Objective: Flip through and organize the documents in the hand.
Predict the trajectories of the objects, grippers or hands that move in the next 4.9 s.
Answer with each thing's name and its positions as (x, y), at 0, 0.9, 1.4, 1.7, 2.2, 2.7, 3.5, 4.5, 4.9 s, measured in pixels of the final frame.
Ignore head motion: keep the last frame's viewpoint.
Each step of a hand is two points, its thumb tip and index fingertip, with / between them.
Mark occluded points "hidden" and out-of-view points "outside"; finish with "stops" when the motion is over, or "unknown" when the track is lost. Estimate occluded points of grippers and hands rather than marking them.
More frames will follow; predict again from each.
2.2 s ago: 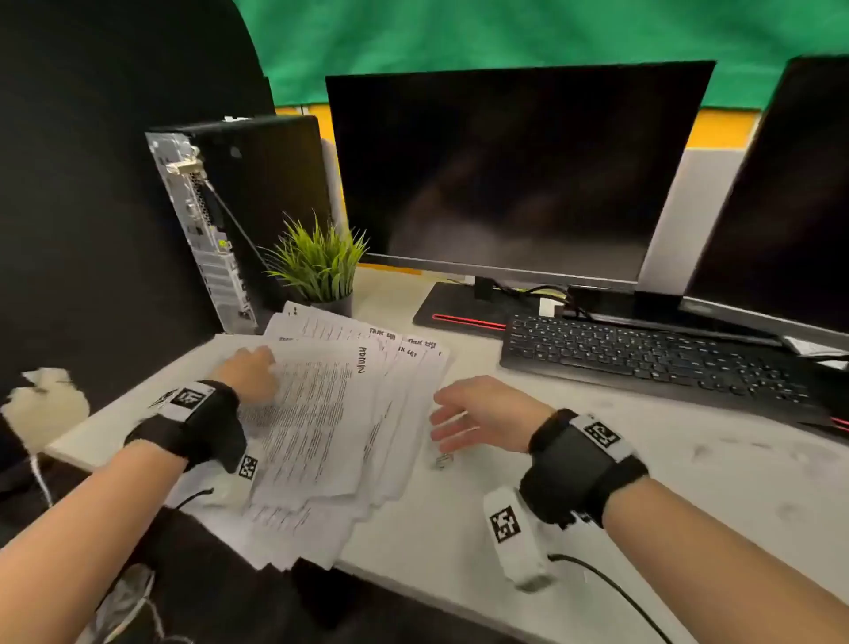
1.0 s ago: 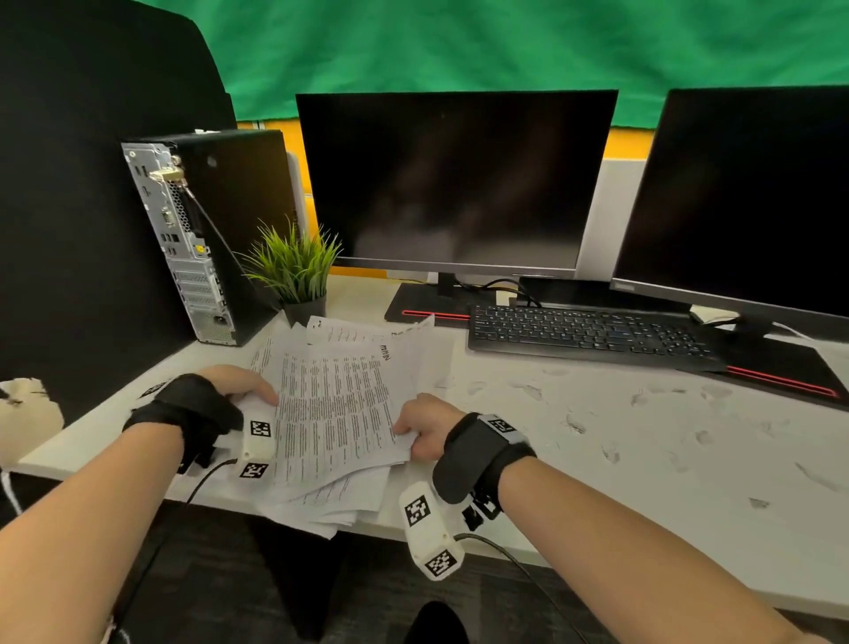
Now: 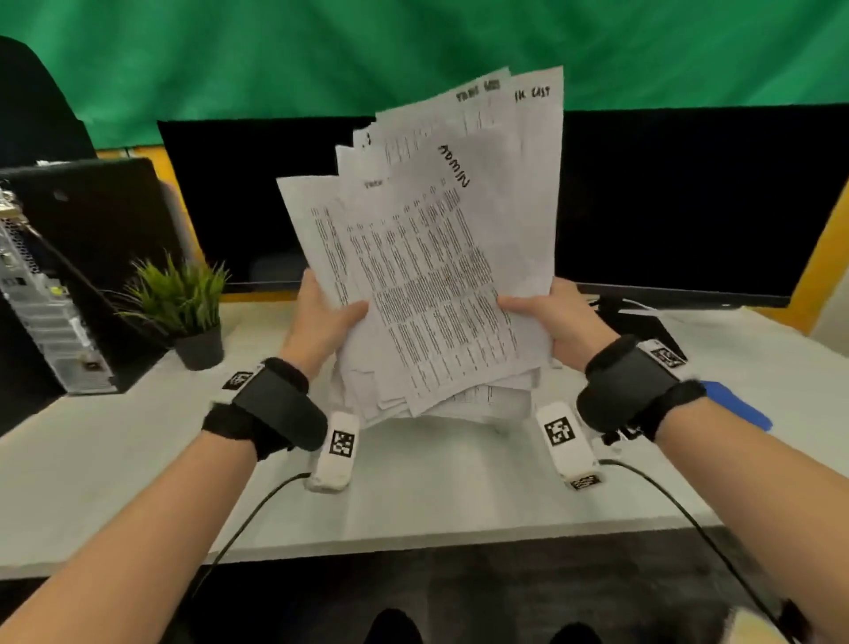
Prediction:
stack of printed documents: (431, 266) (470, 316) (472, 313) (466, 346) (498, 260) (492, 316) (490, 358) (512, 268) (483, 290)
left hand: (365, 303)/(337, 269) (410, 345)/(380, 314) (414, 345)/(385, 315) (414, 341)/(388, 314) (453, 227)/(451, 225) (414, 303)/(406, 279) (384, 277)/(384, 269) (464, 236)/(470, 219) (422, 307)/(416, 280)
right hand: (499, 302)/(497, 283) (533, 317)/(533, 294) (556, 274)/(551, 266) (539, 267)/(537, 261) (551, 229)/(548, 203) (557, 321)/(556, 304) (533, 291)/(540, 273) (536, 387)/(537, 372) (538, 313)/(541, 298)

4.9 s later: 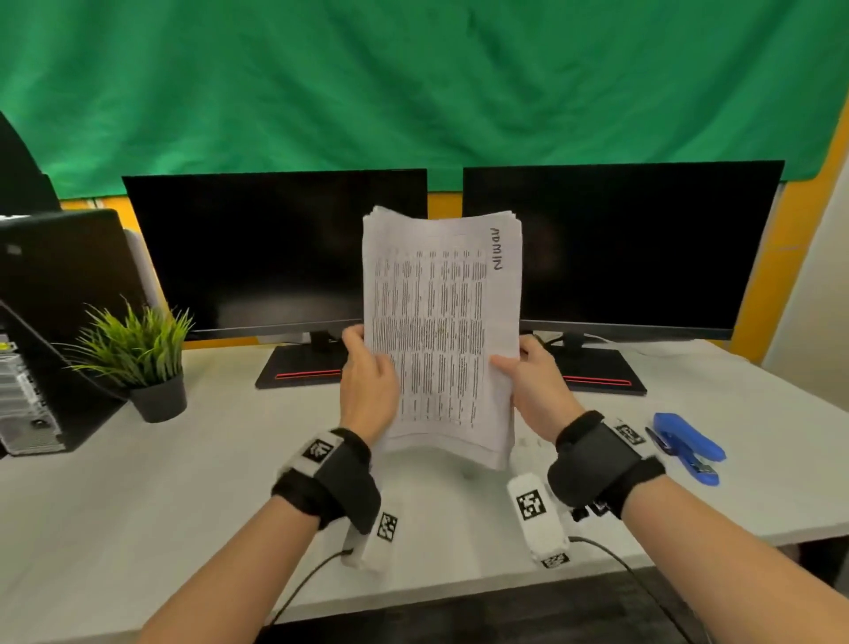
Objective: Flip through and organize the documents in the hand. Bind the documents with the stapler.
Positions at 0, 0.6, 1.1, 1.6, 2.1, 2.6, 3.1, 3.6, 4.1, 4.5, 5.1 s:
stack of printed documents: (440, 335) (436, 375) (437, 379) (444, 378) (442, 378) (442, 378) (470, 382) (498, 475) (499, 475) (495, 477) (503, 493)
blue stapler: (687, 445) (687, 445) (687, 445) (687, 445) (687, 445) (687, 445) (687, 445) (687, 445) (642, 397) (475, 338) (428, 353)
left hand: (381, 352)/(375, 326) (389, 352)/(344, 304) (388, 322)/(385, 284) (387, 320)/(387, 280) (373, 302)/(357, 278) (371, 308)/(368, 302) (389, 298)/(384, 285) (415, 403)/(416, 388) stops
right hand: (494, 356)/(496, 340) (488, 320)/(494, 249) (501, 303)/(494, 269) (491, 308)/(487, 265) (504, 296)/(528, 256) (492, 351)/(496, 329) (524, 332)/(522, 317) (561, 408)/(572, 405) (646, 414)/(668, 407) (468, 343)/(466, 339) (419, 355)/(441, 345)

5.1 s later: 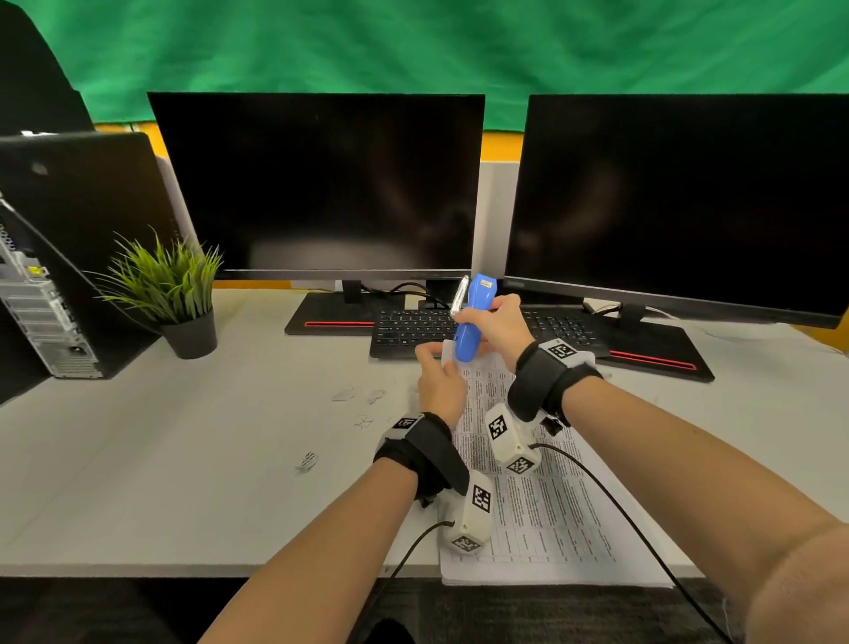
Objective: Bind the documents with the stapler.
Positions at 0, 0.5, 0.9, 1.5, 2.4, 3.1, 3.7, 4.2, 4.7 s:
stack of printed documents: (537, 475) (536, 468) (537, 466) (531, 464) (485, 413) (173, 452) (175, 465) (163, 465) (137, 458)
blue stapler: (474, 316) (457, 313) (449, 313) (448, 304) (564, 394) (251, 421) (266, 346) (237, 357) (252, 359)
pile of paper scraps: hidden hidden hidden hidden hidden (509, 394) (509, 394) (509, 394) (374, 403)
left hand: (448, 361)/(447, 348) (448, 356)/(439, 346) (451, 358)/(439, 348) (462, 350)/(451, 346) (411, 361)/(419, 339) (70, 456)/(86, 441) (92, 435)/(79, 426) (97, 438)/(79, 418) (330, 460)/(315, 448)
right hand: (457, 315)/(482, 306) (442, 286)/(452, 314) (427, 290)/(435, 311) (428, 286)/(435, 305) (533, 360)/(541, 383) (232, 410)/(238, 413) (271, 351)/(275, 338) (258, 357)/(260, 345) (411, 428)/(426, 418)

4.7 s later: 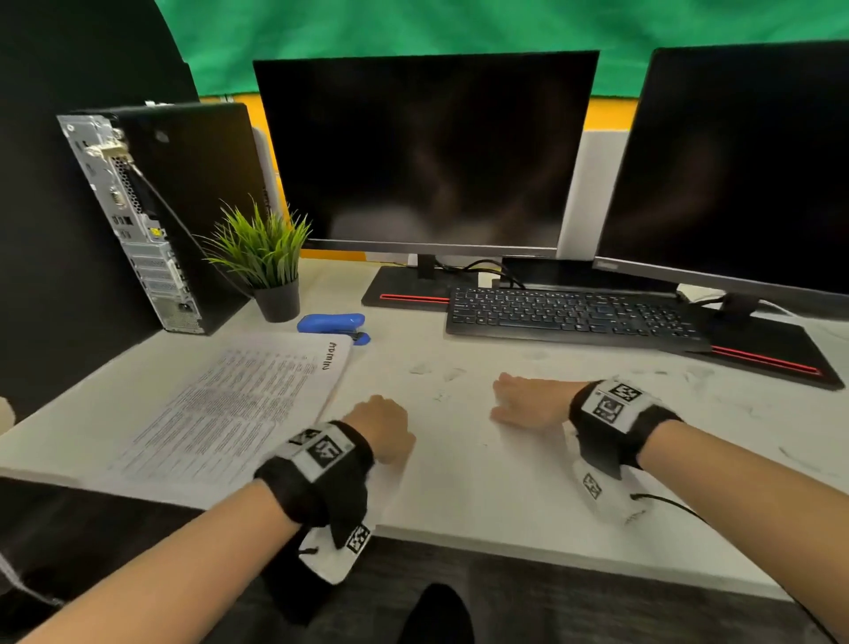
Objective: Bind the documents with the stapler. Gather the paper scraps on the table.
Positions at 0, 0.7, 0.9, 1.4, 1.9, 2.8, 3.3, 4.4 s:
pile of paper scraps: (458, 378) (652, 384) (572, 421) (581, 421) (644, 395) (688, 433) (618, 429) (593, 423)
left hand: (414, 431)/(397, 417) (481, 382)/(457, 355) (482, 387)/(451, 364) (551, 387)/(527, 359) (624, 381)/(616, 366) (640, 405)/(636, 399) (531, 458)/(524, 413) (503, 450)/(479, 425)
right hand: (491, 407)/(503, 399) (546, 415)/(541, 402) (596, 375)/(589, 356) (606, 401)/(600, 383) (668, 410)/(662, 403) (728, 434)/(735, 414) (628, 440)/(646, 427) (676, 448)/(687, 415)

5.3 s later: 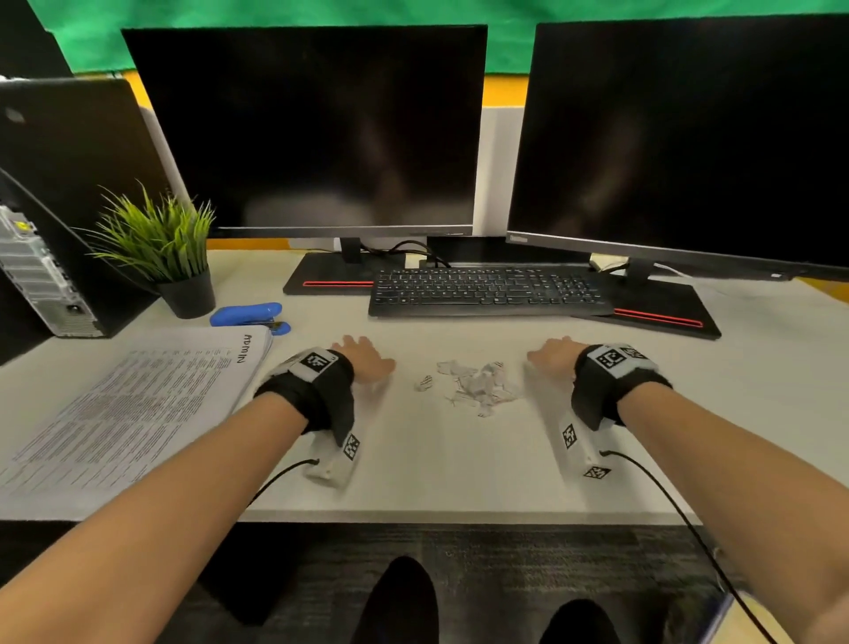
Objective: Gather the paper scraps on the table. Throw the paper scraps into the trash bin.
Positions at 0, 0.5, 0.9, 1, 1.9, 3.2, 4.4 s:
pile of paper scraps: (475, 384) (491, 395) (470, 398) (470, 398) (466, 407) (460, 353) outside
left hand: (394, 362)/(365, 339) (478, 387)/(450, 364) (436, 356)/(427, 341) (410, 356)/(396, 345) (401, 390)/(388, 394) (443, 361)/(442, 367) outside

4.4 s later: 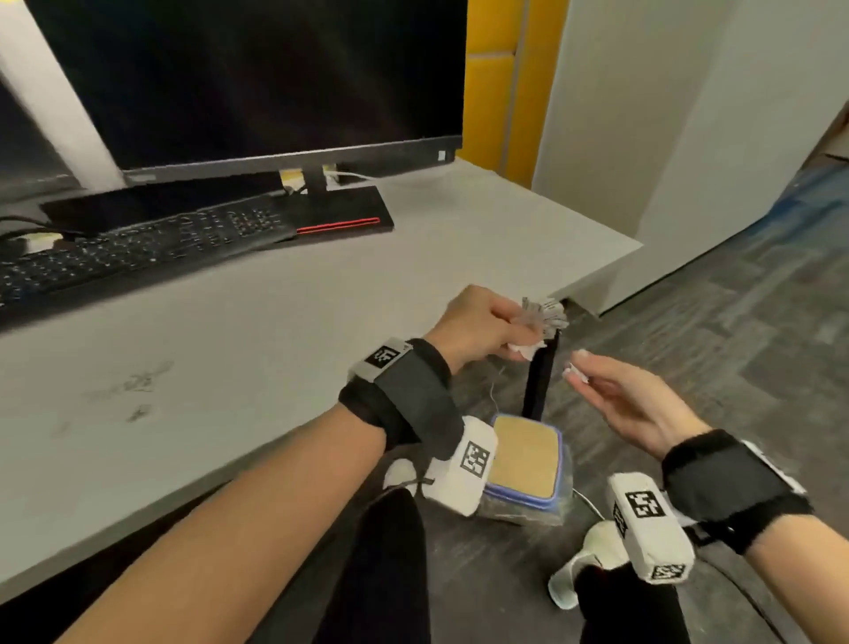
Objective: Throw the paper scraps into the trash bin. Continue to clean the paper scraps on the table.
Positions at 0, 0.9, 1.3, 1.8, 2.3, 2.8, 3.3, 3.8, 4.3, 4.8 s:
pile of paper scraps: (541, 320) (519, 463) (514, 467) (513, 474) hidden hidden hidden hidden hidden hidden
small bits of paper: (133, 392) (133, 392) (133, 392) (133, 392) (133, 392) (133, 392) (133, 392) (82, 399) (81, 409) (109, 401)
tan swing lid of trash bin: (523, 455) (528, 447) (525, 448) (525, 446) (530, 436) (510, 451) stops
left hand: (531, 341)/(529, 337) (511, 460)/(510, 463) (520, 465)/(512, 471) (513, 463)/(508, 463) (516, 442)/(517, 449) (499, 365)/(500, 374) outside (3, 434)/outside (39, 417)/(62, 399) (62, 414)/(86, 397)
right hand: (577, 360)/(571, 355) (523, 476)/(525, 470) (532, 475)/(523, 469) (528, 473)/(520, 465) (535, 456)/(523, 443) (590, 271)/(579, 239) (143, 354)/(112, 336) (127, 397)/(117, 395) (122, 399)/(111, 400) (163, 419)/(117, 421)

